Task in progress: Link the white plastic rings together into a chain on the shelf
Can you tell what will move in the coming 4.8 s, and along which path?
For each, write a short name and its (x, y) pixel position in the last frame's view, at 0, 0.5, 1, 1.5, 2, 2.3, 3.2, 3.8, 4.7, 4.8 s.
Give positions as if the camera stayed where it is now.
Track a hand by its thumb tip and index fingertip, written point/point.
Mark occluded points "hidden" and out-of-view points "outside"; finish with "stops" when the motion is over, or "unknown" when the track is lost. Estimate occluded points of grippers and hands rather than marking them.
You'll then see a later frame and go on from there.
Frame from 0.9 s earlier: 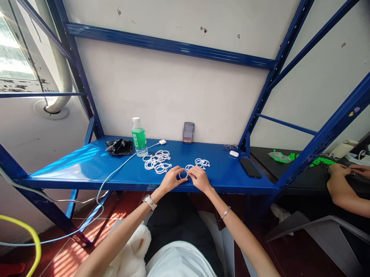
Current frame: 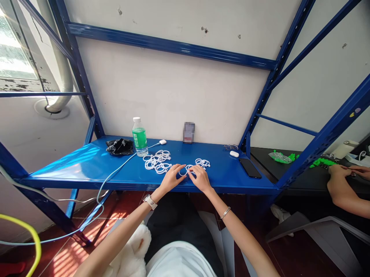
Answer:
white plastic ring: (183, 171) (192, 168) (190, 168) (190, 168) hidden hidden hidden hidden hidden hidden
white plastic ring: hidden hidden (169, 166) (179, 171) (183, 174) stops
left hand: (186, 174)/(187, 165) (173, 168)/(176, 164) (171, 165)/(171, 167) (181, 170)/(182, 171) (184, 173)/(186, 174) (185, 175)/(186, 174) (185, 175)/(186, 169) stops
right hand: (190, 171)/(188, 172) (196, 167)/(196, 170) (194, 167)/(195, 169) (191, 170)/(190, 168) (186, 174)/(185, 173) stops

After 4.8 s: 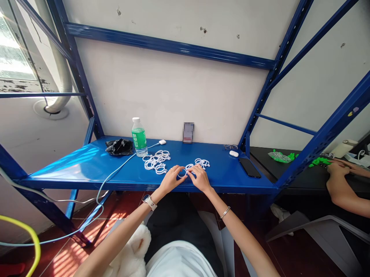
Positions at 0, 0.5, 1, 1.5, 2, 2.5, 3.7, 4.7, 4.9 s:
white plastic ring: (182, 172) (182, 173) (181, 173) (182, 171) (182, 172) (182, 172) (192, 167) (190, 166) hidden
white plastic ring: hidden hidden hidden hidden hidden hidden (162, 164) (178, 169) (181, 171)
left hand: (186, 175)/(186, 168) (186, 172)/(185, 173) (182, 169)/(183, 176) (186, 173)/(185, 167) (187, 176)/(186, 167) (187, 176)/(185, 169) (167, 167)/(170, 163) (178, 167)/(183, 164) (182, 169)/(185, 166)
right hand: (189, 172)/(187, 173) (186, 174)/(184, 173) (187, 174)/(184, 172) (188, 172)/(186, 172) (188, 173)/(186, 172) (188, 173)/(187, 173) (197, 166)/(197, 169) (192, 170)/(190, 168) (189, 172)/(185, 169)

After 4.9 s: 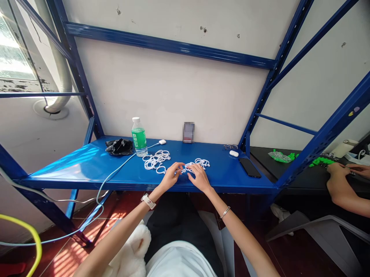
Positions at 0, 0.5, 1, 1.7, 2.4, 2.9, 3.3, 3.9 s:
left hand: (182, 168)/(185, 165) (185, 170)/(187, 167) (188, 174)/(187, 167) (188, 174)/(187, 169) (186, 172)/(186, 175) (185, 170)/(182, 177) stops
right hand: (189, 172)/(185, 169) (187, 173)/(183, 171) (188, 172)/(185, 172) (188, 171)/(187, 174) (187, 174)/(186, 172) (185, 175)/(185, 174) (185, 175)/(185, 176) (186, 175)/(186, 177)

